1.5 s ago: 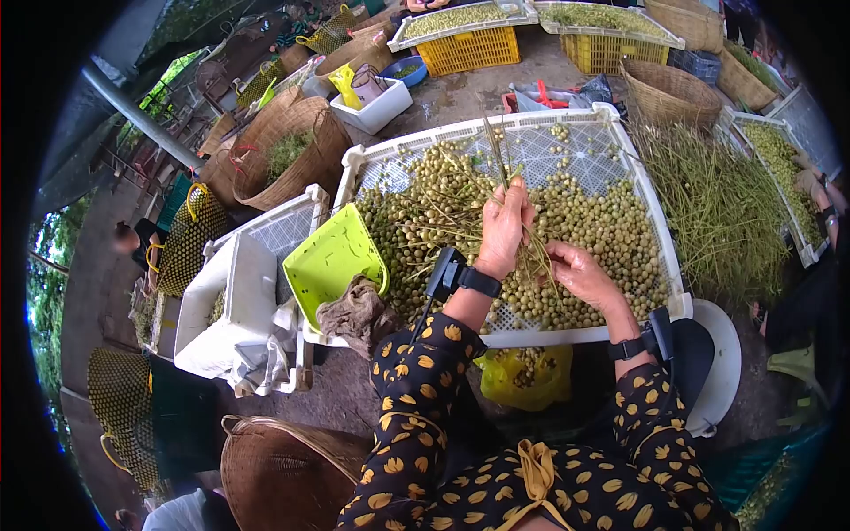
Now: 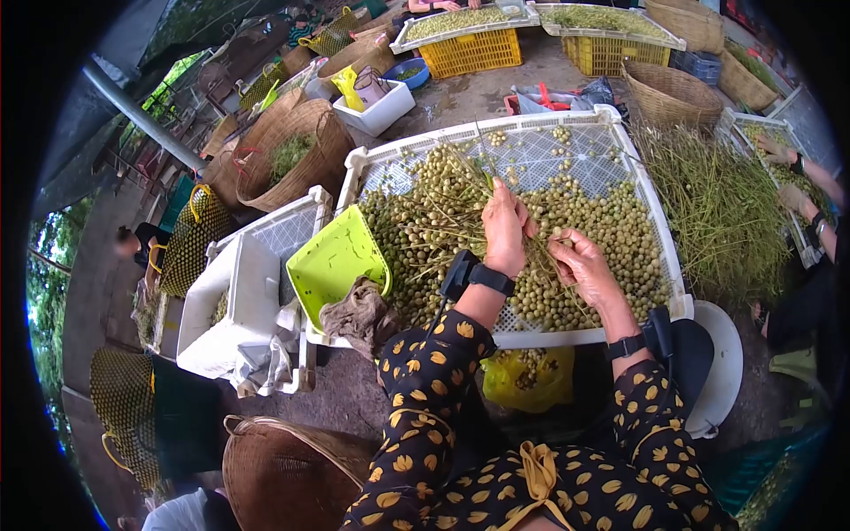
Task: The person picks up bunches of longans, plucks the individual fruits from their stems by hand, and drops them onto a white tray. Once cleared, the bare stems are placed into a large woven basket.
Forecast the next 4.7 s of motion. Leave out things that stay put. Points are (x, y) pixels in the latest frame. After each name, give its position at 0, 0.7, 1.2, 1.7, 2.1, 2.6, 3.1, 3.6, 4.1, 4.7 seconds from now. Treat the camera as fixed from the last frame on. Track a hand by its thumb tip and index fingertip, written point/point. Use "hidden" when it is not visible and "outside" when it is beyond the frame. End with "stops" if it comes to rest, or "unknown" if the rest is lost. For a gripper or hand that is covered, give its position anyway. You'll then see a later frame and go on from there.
longan bunch with long green stems: (510, 206) (509, 209) (504, 201) (537, 211) (547, 217) (508, 200) (508, 200) (478, 193) (502, 202) (489, 198)
left hand: (495, 179)/(512, 208) (497, 175)/(512, 206) (504, 167)/(511, 207) (552, 198)/(553, 203) (554, 221)/(548, 226) (522, 194)/(526, 200) (520, 202)/(513, 205) (475, 182)/(480, 188) (506, 191)/(514, 202) (491, 184)/(499, 194)
right hand: (553, 243)/(551, 244) (543, 251)/(539, 247) (572, 228)/(572, 217) (554, 237)/(552, 232) (560, 235)/(562, 228) (567, 234)/(560, 240) (558, 257)/(558, 254) (590, 244)/(590, 245) (601, 216)/(572, 233) (589, 231)/(584, 227)

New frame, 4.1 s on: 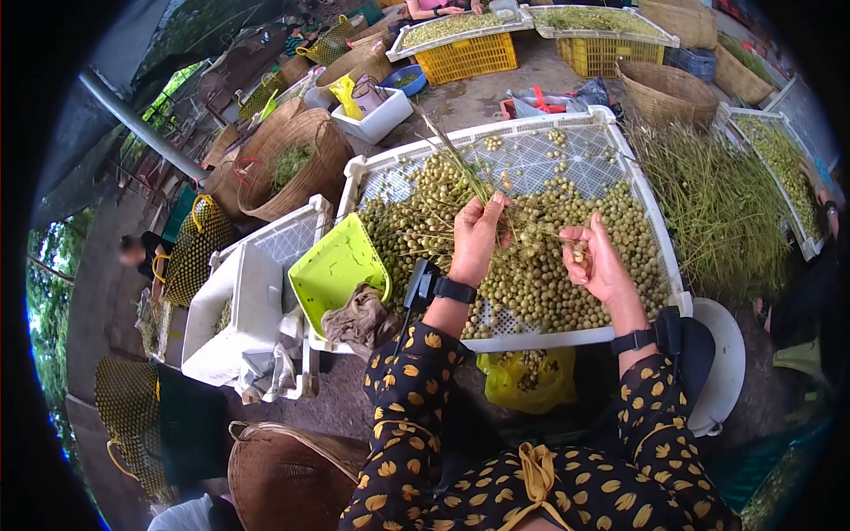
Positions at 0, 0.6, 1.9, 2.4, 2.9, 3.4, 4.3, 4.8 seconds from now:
longan bunch with long green stems: (495, 206) (483, 203) (463, 216) (492, 221) (488, 216) (510, 225) stops
left hand: (499, 195)/(507, 206) (484, 189)/(492, 199) (467, 202)/(479, 209) (497, 208)/(506, 221) (492, 205)/(501, 213) (518, 220)/(526, 230) stops
right hand: (595, 217)/(566, 235) (583, 232)/(579, 228) (541, 321)/(542, 323) (546, 253)/(544, 227) (578, 232)/(573, 227) (551, 244)/(545, 240) (553, 249)/(541, 242) (545, 252)/(543, 248)

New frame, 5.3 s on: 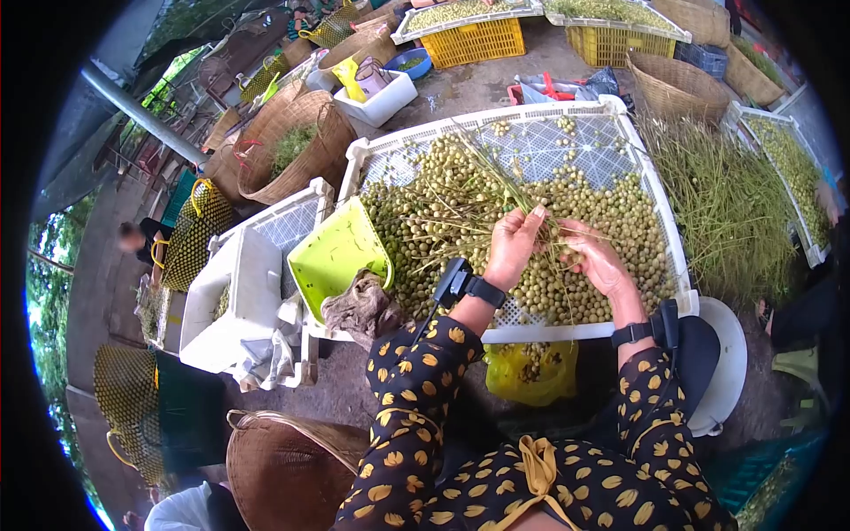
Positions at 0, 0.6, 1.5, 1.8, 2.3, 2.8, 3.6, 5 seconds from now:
longan bunch with long green stems: (530, 212) (532, 214) (528, 209) (525, 207) (517, 202) (510, 195) (685, 145) hidden
left hand: (539, 209)/(545, 220) (543, 214)/(543, 228) (537, 206)/(544, 215) (534, 204)/(543, 211) (530, 198)/(539, 206) (520, 194)/(528, 197) (501, 189)/(496, 181) (559, 222)/(563, 223)
right hand: (568, 232)/(559, 226) (561, 238)/(558, 231) (569, 238)/(562, 223) (559, 236)/(544, 230) (560, 236)/(551, 231) (591, 226)/(588, 216) (676, 173)/(706, 157) (550, 239)/(542, 245)

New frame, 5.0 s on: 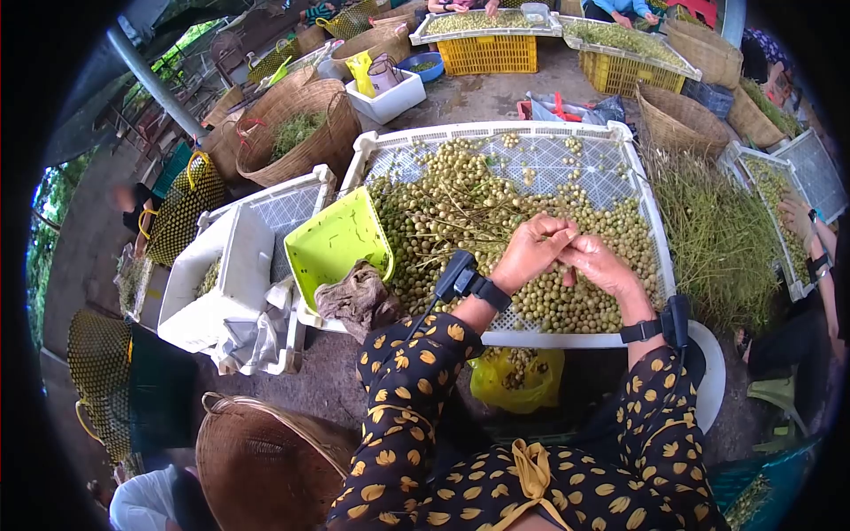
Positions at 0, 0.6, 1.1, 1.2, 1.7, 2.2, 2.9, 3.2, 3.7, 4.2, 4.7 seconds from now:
small thin longan sprig: (563, 232) (542, 221) (545, 223) (549, 223) (545, 222) (545, 224) (548, 222) (540, 213) (541, 217) (542, 224) (515, 200)
left hand: (569, 233)/(571, 234) (542, 216)/(545, 223) (537, 209)/(543, 216) (545, 216)/(549, 221) (539, 208)/(546, 216) (538, 213)/(540, 221) (543, 213)/(546, 222) (526, 199)/(533, 207) (525, 201)/(530, 211) (527, 198)/(533, 206) (494, 178)/(501, 185)
right hand: (559, 248)/(549, 254) (554, 245)/(554, 242) (577, 224)/(565, 226) (563, 229)/(554, 232) (580, 220)/(568, 224) (556, 238)/(554, 238) (567, 227)/(563, 224) (586, 227)/(582, 212) (570, 235)/(567, 234) (556, 228)/(540, 232) (557, 225)/(556, 240)

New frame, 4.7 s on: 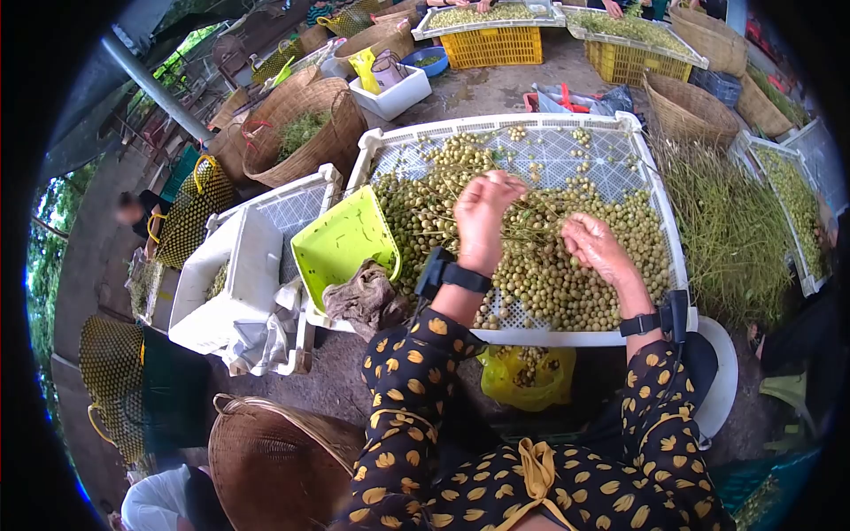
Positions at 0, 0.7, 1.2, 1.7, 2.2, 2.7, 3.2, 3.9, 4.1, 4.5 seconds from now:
longan bunch with branching brownish stems: hidden (512, 221) (561, 218) (541, 231) (540, 224) (516, 208) (534, 207) (527, 216) (528, 214) (542, 218)
left hand: (498, 174)/(505, 181) (504, 225)/(507, 232) (510, 210)/(512, 211) (549, 233)/(532, 243) (545, 221)/(538, 218) (500, 171)/(507, 179) (516, 175)/(524, 184) (521, 193)/(523, 195) (516, 186)/(521, 189) (546, 202)/(551, 203)
right hand: (566, 221)/(564, 236) (532, 227)/(536, 224) (601, 186)/(593, 186) (548, 248)/(547, 241) (548, 247)/(549, 230) (560, 257)/(560, 234) (580, 214)/(565, 215) (572, 234)/(570, 228) (579, 228)/(576, 227) (567, 228)/(560, 219)

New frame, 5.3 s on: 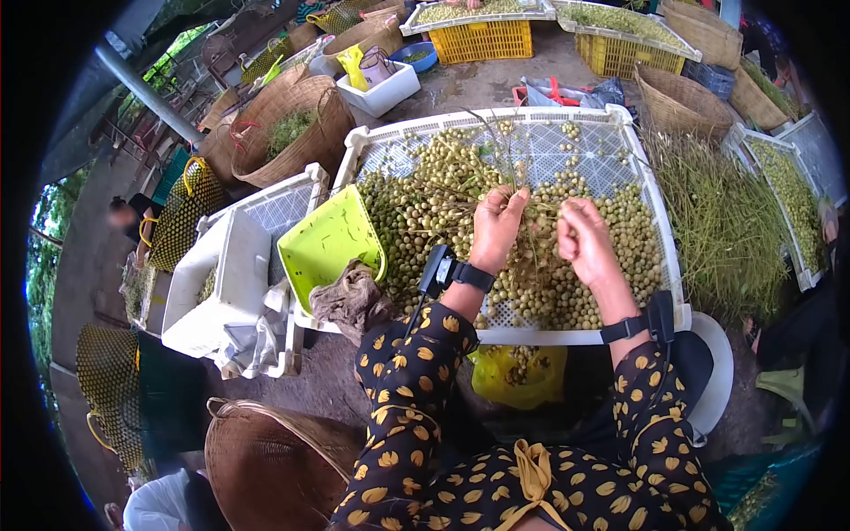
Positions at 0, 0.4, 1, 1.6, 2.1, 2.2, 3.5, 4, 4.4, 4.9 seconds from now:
longan bunch with branching brownish stems: (523, 208) (523, 210) (519, 215) (535, 223) (536, 225) (534, 222) (535, 217) (526, 221) (524, 217) (513, 209)
left hand: (522, 193)/(523, 196) (525, 194)/(529, 200) (525, 201)/(526, 204) (539, 208)/(540, 217) (543, 211)/(539, 217) (538, 207)/(538, 212) (540, 204)/(543, 212) (534, 208)/(513, 222) (531, 205)/(515, 222) (511, 193)/(512, 203)
right hand: (565, 208)/(564, 209) (562, 221)/(555, 213) (559, 221)/(557, 217) (542, 219)/(543, 221) (542, 225)/(539, 225) (545, 222)/(543, 222) (544, 232)/(538, 215) (540, 230)/(543, 225) (547, 228)/(547, 223) (559, 224)/(559, 224)

